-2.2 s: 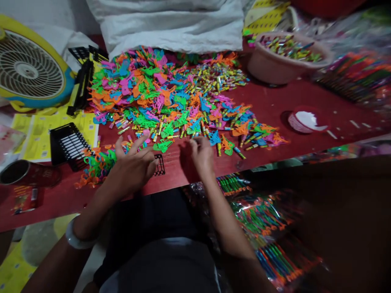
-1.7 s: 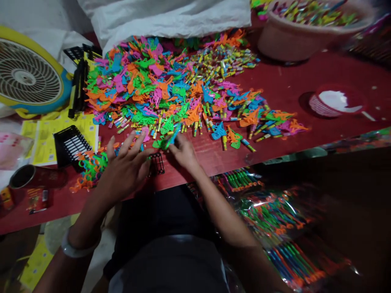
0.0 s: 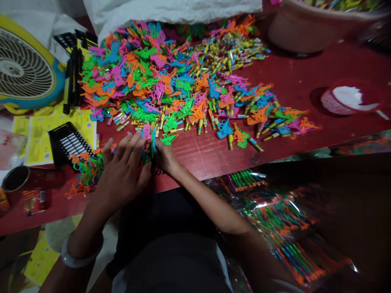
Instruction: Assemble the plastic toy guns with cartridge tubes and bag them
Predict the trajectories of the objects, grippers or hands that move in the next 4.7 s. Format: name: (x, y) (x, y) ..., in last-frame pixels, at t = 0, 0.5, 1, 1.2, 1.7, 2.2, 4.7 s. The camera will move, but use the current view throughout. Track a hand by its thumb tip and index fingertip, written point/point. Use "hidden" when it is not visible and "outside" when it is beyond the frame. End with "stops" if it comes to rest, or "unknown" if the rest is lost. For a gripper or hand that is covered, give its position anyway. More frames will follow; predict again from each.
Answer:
green and blue toy guns: (152, 146) (145, 148) (143, 148) hidden hidden hidden hidden
orange toy gun: (199, 110) (199, 110) (199, 110) (199, 110) (199, 113) (160, 169) (150, 162)
left hand: (151, 164)/(151, 136) (156, 167)/(161, 146) (156, 170)/(158, 156) (153, 169)/(155, 160) (152, 167)/(152, 161) (151, 166)/(156, 157) (155, 166)/(152, 162)
right hand: (151, 151)/(145, 144) (146, 157)/(142, 153) (146, 159)/(143, 157) (145, 159)/(143, 160) (197, 126)/(199, 126) (157, 176)/(150, 170) (164, 151)/(162, 154)

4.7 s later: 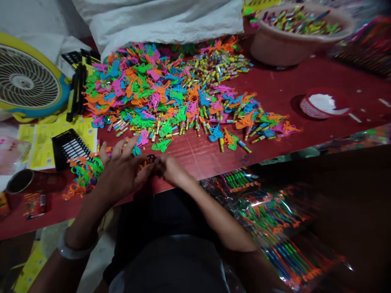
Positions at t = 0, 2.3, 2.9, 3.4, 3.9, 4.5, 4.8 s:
pink and blue toy guns: hidden hidden (167, 156) (153, 164) (147, 167) stops
left hand: (151, 165)/(149, 163) (145, 173)/(144, 164) (147, 171)/(145, 161) (147, 172)/(146, 161) (151, 177)/(149, 164) (151, 176)/(147, 154) (149, 176)/(149, 161)

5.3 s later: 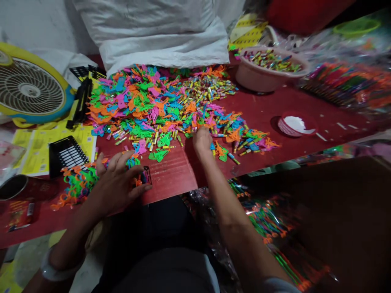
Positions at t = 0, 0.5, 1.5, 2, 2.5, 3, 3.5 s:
pink toy gun: hidden (192, 132) (143, 169) (141, 167) hidden hidden hidden
blue and green toy guns: hidden hidden hidden hidden hidden (160, 163) (145, 172)
left hand: (149, 186)/(144, 172) (147, 184)/(142, 173) (145, 182)/(144, 166) (145, 179)/(144, 158) stops
right hand: (197, 132)/(199, 131) (193, 141)/(193, 140) (137, 168)/(134, 162) (145, 164)/(141, 163) unknown

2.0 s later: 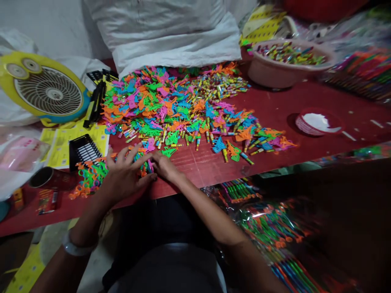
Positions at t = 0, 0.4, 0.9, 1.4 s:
blue and green toy guns: hidden hidden (168, 159) (154, 168)

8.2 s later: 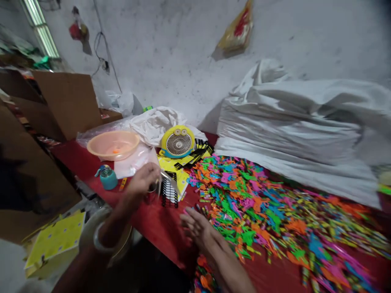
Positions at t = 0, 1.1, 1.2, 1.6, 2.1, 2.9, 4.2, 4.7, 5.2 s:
black rack filled with colorful toy guns: (206, 277) (206, 277) (206, 277) (206, 277) (206, 277) (206, 277) hidden hidden outside
clear plastic bag: (166, 182) (186, 227) (188, 235) (187, 243) (196, 220) (238, 185) hidden hidden (230, 248)
left hand: (163, 170)/(159, 176) (186, 222)/(182, 230) (183, 218)/(180, 227) (185, 217)/(182, 220) (202, 197)/(193, 201) (216, 207)/(218, 207) unknown
right hand: (209, 222)/(192, 210) (182, 225)/(197, 233) (188, 224)/(200, 230) (200, 221)/(201, 225) (207, 211)/(208, 206) (250, 233)/(245, 217) unknown

